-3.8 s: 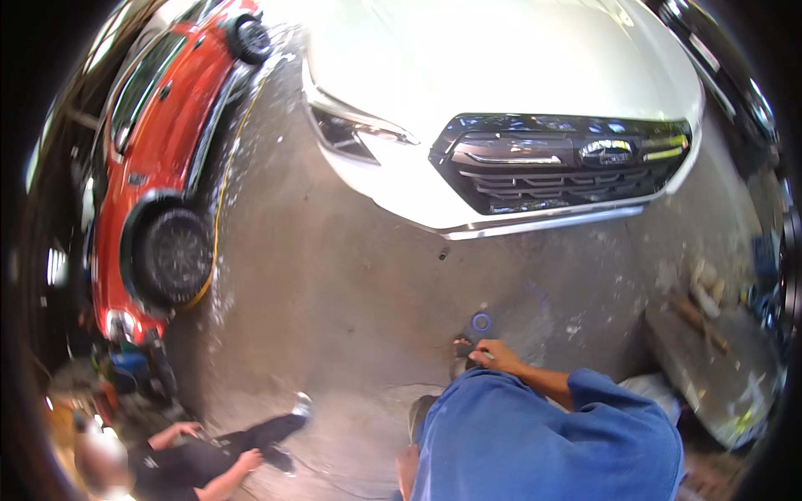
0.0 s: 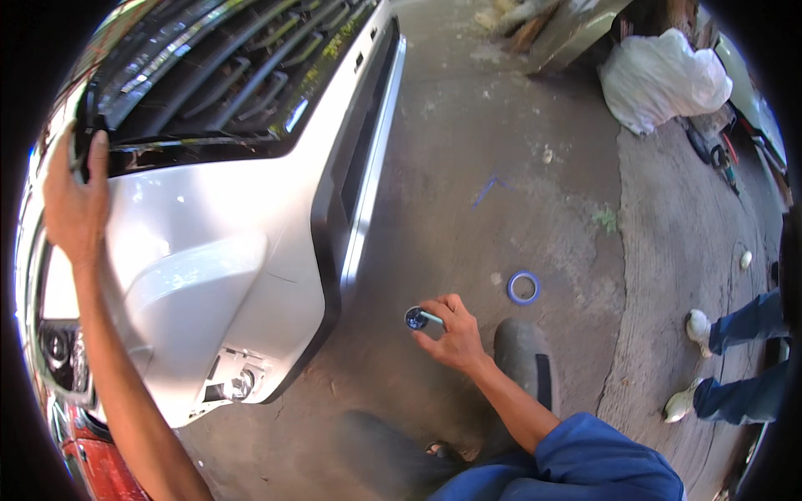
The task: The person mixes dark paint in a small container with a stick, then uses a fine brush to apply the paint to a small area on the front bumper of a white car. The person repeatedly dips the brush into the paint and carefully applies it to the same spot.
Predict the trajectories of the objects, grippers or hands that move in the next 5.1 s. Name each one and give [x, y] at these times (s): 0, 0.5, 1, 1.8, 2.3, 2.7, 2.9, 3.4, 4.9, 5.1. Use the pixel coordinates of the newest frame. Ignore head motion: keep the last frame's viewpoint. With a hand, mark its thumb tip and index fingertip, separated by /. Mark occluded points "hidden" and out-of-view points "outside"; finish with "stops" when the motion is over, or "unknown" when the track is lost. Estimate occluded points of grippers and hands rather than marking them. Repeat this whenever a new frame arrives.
small round paint container: [416, 318] [470, 312] [477, 322] [472, 337] [461, 343] [458, 348] [457, 344] [462, 341] stops
mint green paintbrush: [435, 319] [503, 312] [542, 303] [582, 328] [583, 332] [579, 331] [581, 331] [589, 337] [534, 340] [531, 336]
left hand: [94, 135]/[69, 126] [421, 320]/[447, 290] [453, 330]/[470, 293] [458, 355]/[461, 313] [428, 330]/[478, 325] [431, 315]/[474, 347] [430, 314]/[475, 340] [427, 340]/[467, 315] [437, 322]/[478, 333] [438, 322]/[480, 333]
right hand: [417, 334]/[422, 307] [476, 332]/[475, 291] [519, 334]/[510, 292] [580, 320]/[555, 316] [580, 324]/[556, 327] [571, 325]/[555, 334] [574, 325]/[557, 334] [577, 341]/[573, 331] [511, 356]/[504, 348] [507, 354]/[499, 344]

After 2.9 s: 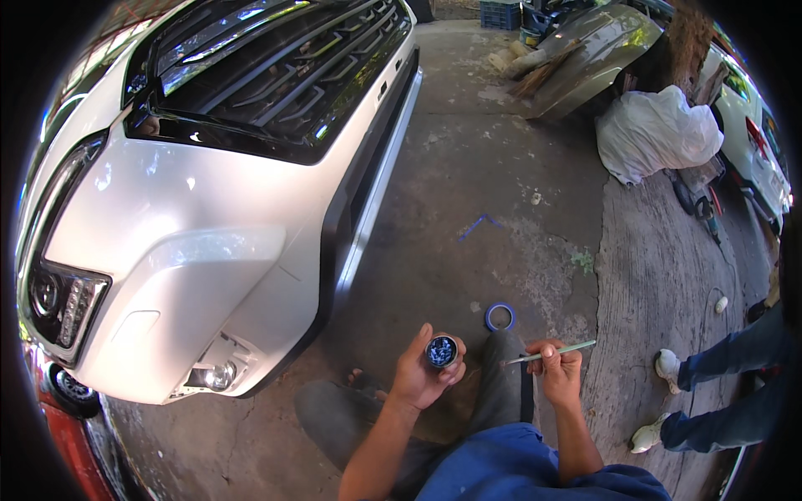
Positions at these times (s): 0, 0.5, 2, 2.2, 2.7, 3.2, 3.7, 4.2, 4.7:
small round paint container: [441, 352] [447, 348] [444, 354] [446, 355] [446, 354] [445, 350] [449, 346] [462, 332] [461, 333]
mint green paintbrush: [551, 352] [559, 355] [511, 348] [508, 345] [509, 346] [530, 325] [473, 338] [483, 333] [476, 329]
left hand: [419, 323]/[457, 349] [416, 344]/[453, 326] [425, 331]/[460, 344] [426, 331]/[462, 345] [426, 331]/[461, 346] [424, 323]/[460, 342] [424, 330]/[455, 319] [440, 329]/[443, 319] [443, 333]/[446, 323]
right hand: [545, 346]/[530, 354] [547, 358]/[545, 349] [490, 361]/[484, 353] [486, 359]/[481, 350] [486, 360]/[481, 350] [528, 320]/[519, 324] [453, 370]/[453, 324] [463, 351]/[466, 312] [463, 356]/[461, 313]

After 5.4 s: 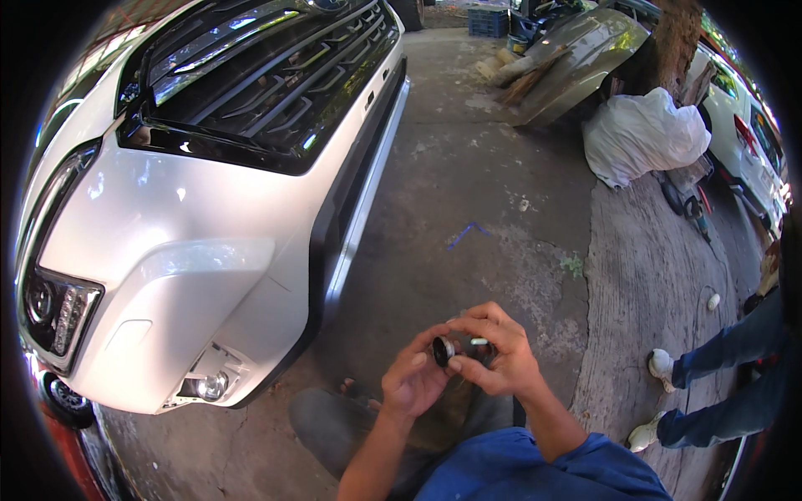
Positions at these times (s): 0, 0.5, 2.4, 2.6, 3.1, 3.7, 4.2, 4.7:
mint green paintbrush: [480, 342] [468, 346] [503, 359] [503, 350] [485, 330] [476, 328] [473, 329] [481, 322]
left hand: [412, 353]/[443, 327] [407, 332]/[438, 319] [415, 353]/[443, 337] [414, 349]/[444, 332] stops
right hand: [447, 370]/[448, 324] [448, 357]/[445, 326] [471, 374]/[468, 363] [469, 367]/[467, 354] [452, 355]/[462, 347] [445, 355]/[452, 347] [446, 356]/[452, 346] [450, 350]/[455, 345]

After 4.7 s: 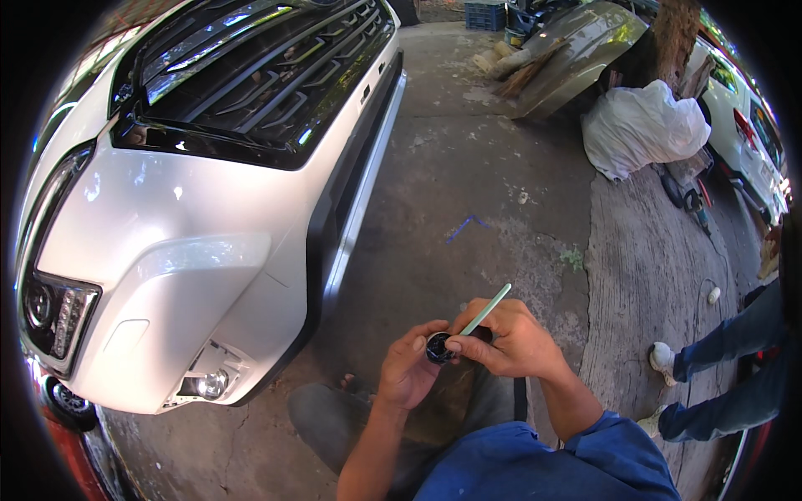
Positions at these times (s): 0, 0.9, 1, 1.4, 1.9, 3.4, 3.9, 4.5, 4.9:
small round paint container: [440, 347] [437, 344] [436, 343] [434, 343] [436, 343] [439, 347] [434, 340] [423, 340] [425, 340]
mint green paintbrush: [480, 316] [507, 305] [507, 309] [514, 302] [513, 300] [511, 298] [529, 305] [519, 338] [525, 377]
left hand: [414, 339]/[441, 321] [412, 335]/[440, 319] [411, 333]/[439, 317] [409, 333]/[439, 318] [412, 334]/[439, 317] [414, 338]/[441, 321] [408, 331]/[433, 315] [422, 352]/[418, 330] [432, 348]/[423, 333]
right hand: [449, 344]/[454, 340] [471, 319]/[476, 314] [473, 326]/[474, 318] [485, 317]/[481, 313] [481, 310]/[480, 311] [479, 312]/[479, 310] [507, 316]/[503, 309] [506, 339]/[502, 331] [507, 374]/[511, 371]

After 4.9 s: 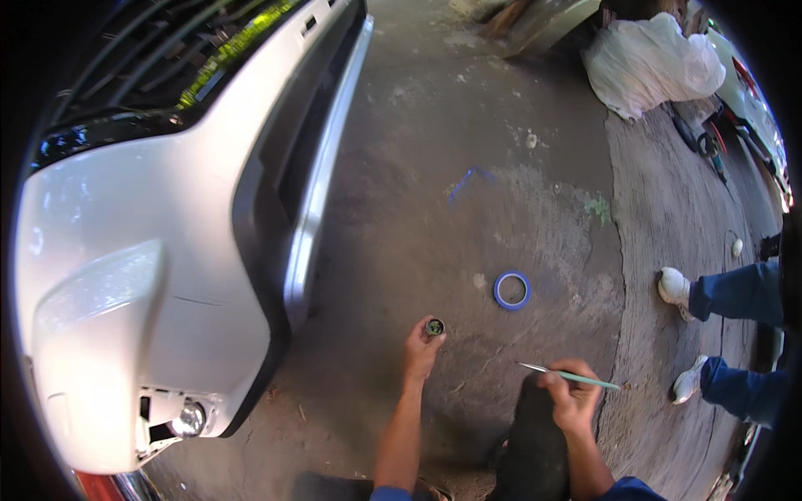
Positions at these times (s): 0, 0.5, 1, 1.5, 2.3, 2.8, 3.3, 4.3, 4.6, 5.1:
small round paint container: [434, 328] [448, 320] stops
mint green paintbrush: [569, 376] [566, 419] [380, 372] [315, 345] [298, 323] [295, 320] stops
left hand: [444, 335]/[431, 316] [445, 339]/[429, 309] [226, 472]/[228, 447] [224, 431]/[230, 391] [219, 404]/[216, 376] [219, 404]/[216, 377] [222, 400]/[218, 373] stops
right hand: [546, 374]/[549, 368] [554, 408]/[556, 400] [360, 347]/[354, 307] [295, 325]/[296, 313] [276, 301]/[274, 293] [269, 298]/[268, 290] [267, 297]/[267, 289] stops

